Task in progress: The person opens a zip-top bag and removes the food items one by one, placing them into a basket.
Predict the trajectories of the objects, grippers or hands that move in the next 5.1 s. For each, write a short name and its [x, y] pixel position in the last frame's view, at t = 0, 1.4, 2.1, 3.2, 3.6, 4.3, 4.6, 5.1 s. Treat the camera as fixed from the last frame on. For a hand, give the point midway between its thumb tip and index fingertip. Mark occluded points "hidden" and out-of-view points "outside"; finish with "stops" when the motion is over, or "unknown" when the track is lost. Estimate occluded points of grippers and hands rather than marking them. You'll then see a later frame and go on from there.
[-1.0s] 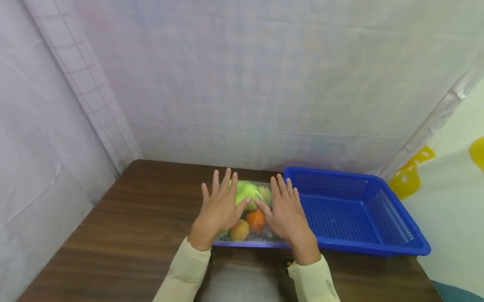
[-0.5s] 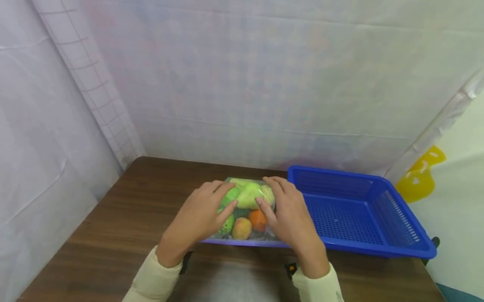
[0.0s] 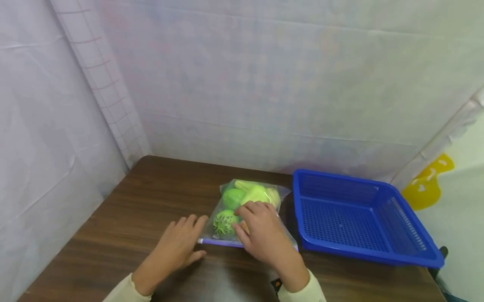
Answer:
bumpy green artichoke-like toy: [225, 223] [229, 202] [229, 201] [228, 201] [228, 200] [226, 202] [225, 203] [223, 205]
left hand: [206, 235] [200, 218] [209, 218] [209, 214] [208, 213] [203, 207] [201, 205] [198, 202]
right hand: [232, 219] [208, 221] [213, 218] [216, 217] [217, 215] [223, 213] [225, 213] [227, 212]

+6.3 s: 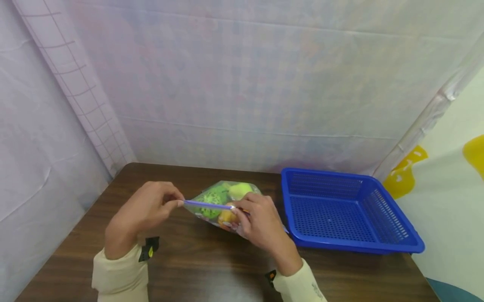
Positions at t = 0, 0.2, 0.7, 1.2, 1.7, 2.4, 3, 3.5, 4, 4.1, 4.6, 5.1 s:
clear zip-top bag with purple seal: [231, 207] [230, 207] [228, 207] [225, 205] [223, 204] [222, 203] [220, 202] [222, 204] [227, 204] [228, 204] [231, 204] [235, 213]
yellow-red peach-like fruit: [226, 218] [226, 217] [225, 214] [224, 212] [223, 210] [221, 209] [219, 206] [221, 210] [222, 211] [223, 210] [225, 214] [231, 222]
bumpy green artichoke-like toy: [209, 206] [209, 207] [207, 207] [203, 205] [203, 205] [201, 204] [200, 204] [204, 209] [206, 209] [207, 210] [217, 219] [227, 229]
left hand: [181, 203] [180, 202] [177, 202] [175, 200] [173, 200] [169, 198] [166, 199] [171, 209] [205, 212] [211, 213] [219, 208] [222, 196]
right hand: [230, 208] [232, 208] [237, 206] [243, 204] [251, 202] [262, 200] [269, 199] [270, 200] [269, 202] [268, 202] [271, 203] [272, 207]

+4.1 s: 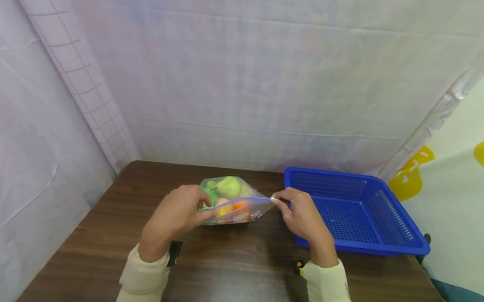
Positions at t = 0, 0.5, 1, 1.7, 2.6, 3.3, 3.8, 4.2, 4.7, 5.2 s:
clear zip-top bag with purple seal: [229, 201] [232, 202] [236, 211] stops
yellow-red peach-like fruit: [224, 208] [226, 211] [231, 220] hidden hidden hidden [234, 234] [236, 230] [240, 221] [235, 223]
bumpy green artichoke-like toy: [206, 204] [216, 213] [228, 223] stops
left hand: [212, 210] [220, 206] [223, 193] [228, 191] [236, 197] [235, 197] [234, 197] [234, 196] [233, 195] [231, 193]
right hand: [270, 200] [273, 202] [274, 206] [223, 228] [232, 227] [231, 222] [234, 226] [237, 223] [238, 218] [231, 222]

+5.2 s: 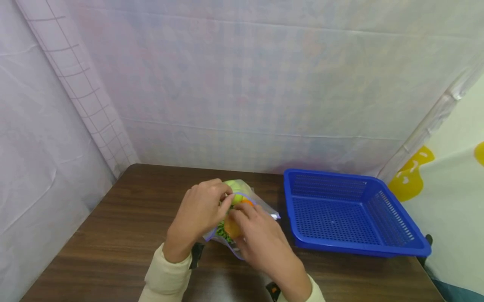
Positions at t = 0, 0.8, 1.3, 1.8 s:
yellow-red peach-like fruit: [234, 226] [258, 210] [282, 183] [292, 170]
right hand: [230, 225] [258, 215] [283, 186] [289, 171]

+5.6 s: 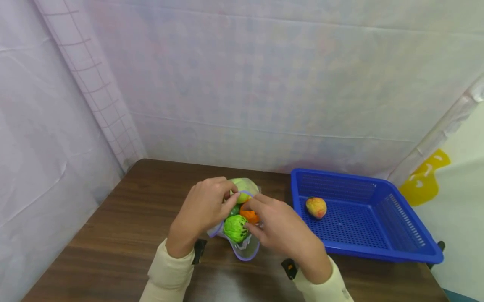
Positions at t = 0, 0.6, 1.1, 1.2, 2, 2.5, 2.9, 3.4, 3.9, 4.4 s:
bumpy green artichoke-like toy: [237, 228] [233, 229] [233, 229] [232, 229] [231, 230] [230, 230] [231, 229] [236, 233] [244, 234] [262, 226]

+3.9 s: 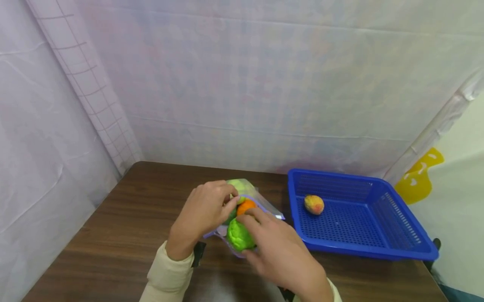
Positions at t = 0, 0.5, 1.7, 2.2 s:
bumpy green artichoke-like toy: [242, 234] [260, 225] [287, 196] [306, 181]
right hand: [236, 235] [255, 228] [284, 198] [302, 182]

